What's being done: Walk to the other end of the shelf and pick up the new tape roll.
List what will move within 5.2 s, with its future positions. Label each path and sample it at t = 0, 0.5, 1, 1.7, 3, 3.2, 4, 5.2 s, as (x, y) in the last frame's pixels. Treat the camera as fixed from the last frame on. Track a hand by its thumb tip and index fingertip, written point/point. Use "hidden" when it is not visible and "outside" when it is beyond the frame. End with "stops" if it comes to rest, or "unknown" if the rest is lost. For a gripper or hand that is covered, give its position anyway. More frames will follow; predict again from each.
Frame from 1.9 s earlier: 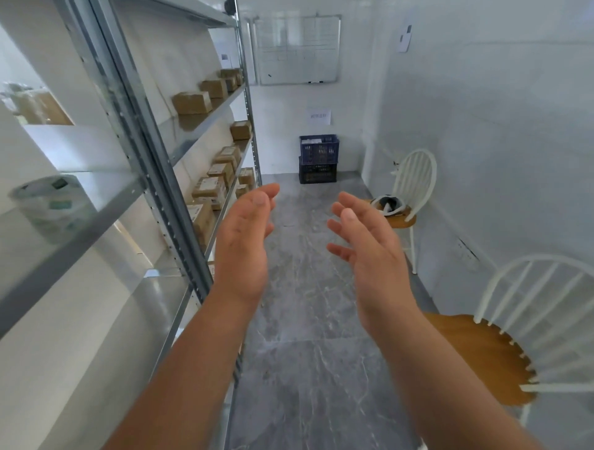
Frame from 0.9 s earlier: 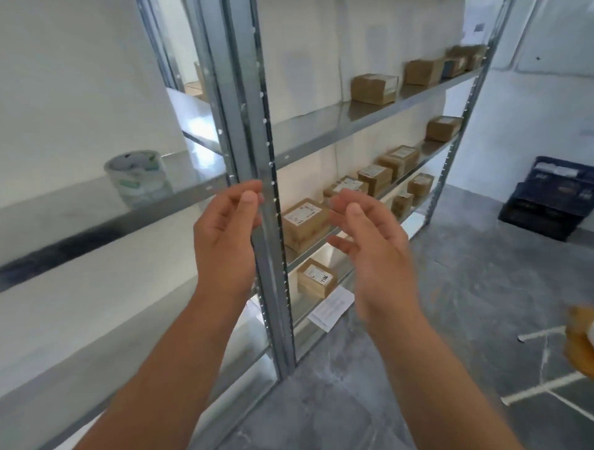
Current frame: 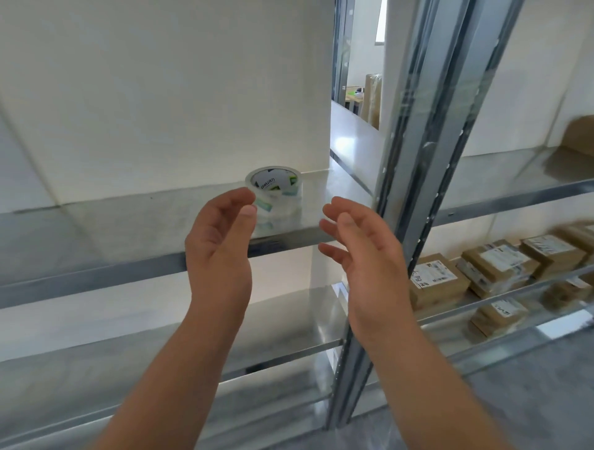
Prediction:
clear printed tape roll: (275, 190) (275, 190) (293, 182) (293, 182) outside hidden hidden hidden
left hand: (244, 212)/(248, 197) (297, 188)/(296, 182) (306, 175)/(294, 190) (289, 140)/(298, 164) unknown
right hand: (340, 218)/(331, 204) (348, 186)/(336, 175) (348, 184)/(339, 174) (340, 162)/(315, 164) outside unknown

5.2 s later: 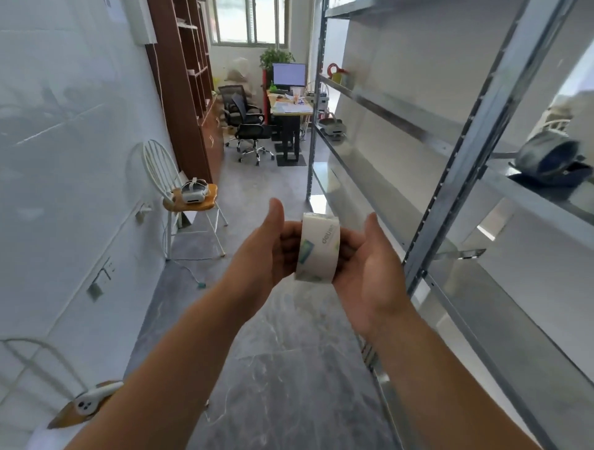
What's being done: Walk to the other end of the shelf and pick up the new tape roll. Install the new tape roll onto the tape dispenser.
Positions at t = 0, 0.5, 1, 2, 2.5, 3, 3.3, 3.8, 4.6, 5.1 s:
clear printed tape roll: (318, 248) (510, 218) outside outside outside outside outside outside outside outside
left hand: (274, 204)/(318, 234) (497, 156)/(514, 212) outside outside outside outside outside outside outside outside
right hand: (375, 219)/(322, 230) outside/(522, 206) outside outside outside outside outside outside outside outside

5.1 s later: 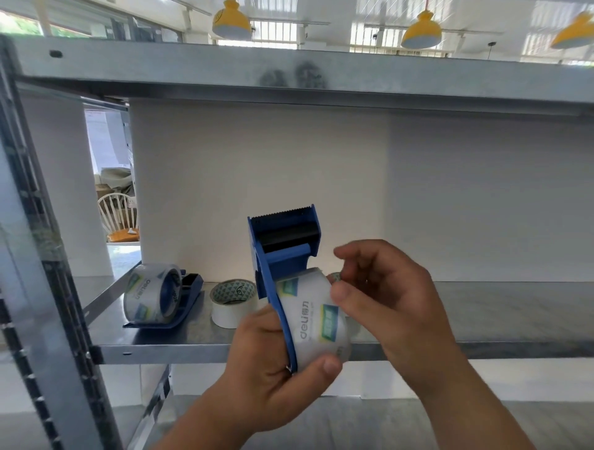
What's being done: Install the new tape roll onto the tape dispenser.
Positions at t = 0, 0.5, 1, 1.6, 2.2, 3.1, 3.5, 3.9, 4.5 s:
clear printed tape roll: (314, 317) (302, 307) (303, 301) (316, 308) (320, 275) (263, 236) (258, 228) (287, 252) (294, 281)
blue tape dispenser: (281, 271) (276, 259) (275, 255) (280, 262) (305, 239) (274, 275) (281, 269) (290, 280) (297, 305)
left hand: (337, 337)/(336, 329) (320, 326)/(315, 328) (318, 318)/(309, 320) (325, 341)/(321, 325) (331, 307)/(345, 276) (264, 246)/(293, 218) (263, 229)/(282, 206) (292, 251)/(306, 239) (295, 278)/(304, 274)
right hand: (335, 288)/(332, 270) (302, 256)/(299, 265) (303, 247)/(303, 261) (320, 197)/(318, 215) (314, 158)/(313, 168) (300, 233)/(286, 239) (307, 276)/(287, 263) (304, 275)/(287, 272) (307, 305)/(293, 300)

